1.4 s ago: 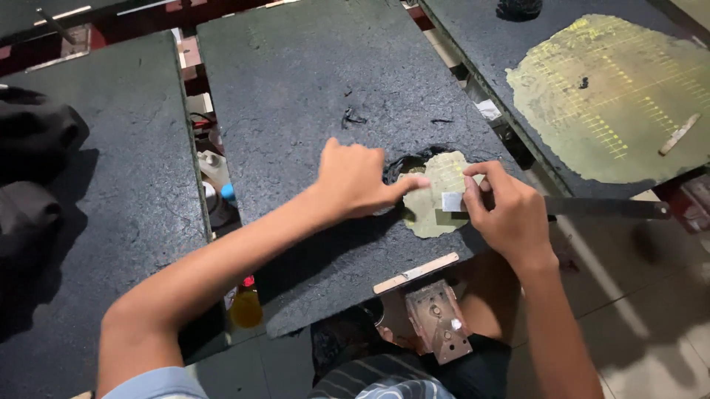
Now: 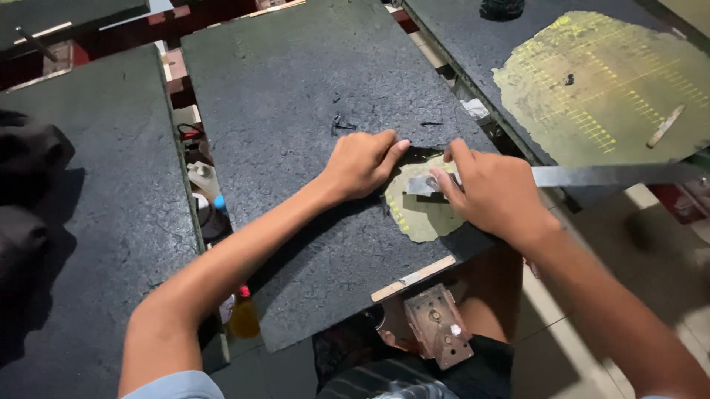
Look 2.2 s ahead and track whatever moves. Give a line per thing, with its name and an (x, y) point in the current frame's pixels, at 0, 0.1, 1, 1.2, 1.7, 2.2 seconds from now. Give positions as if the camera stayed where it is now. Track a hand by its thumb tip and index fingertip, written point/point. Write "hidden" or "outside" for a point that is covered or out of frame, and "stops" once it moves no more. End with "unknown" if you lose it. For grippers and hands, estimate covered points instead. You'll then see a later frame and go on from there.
long flat metal scraper blade: (557, 176) (555, 169) (538, 187) (548, 179) (551, 182) (545, 182)
left hand: (405, 145)/(388, 154) (404, 143)/(387, 152) (400, 142)/(384, 148) (397, 138)/(383, 148) stops
right hand: (438, 171)/(454, 161) (430, 171)/(443, 157) (427, 157)/(436, 150) (456, 147)/(466, 143) (456, 135)/(473, 140) (429, 158)/(433, 135)

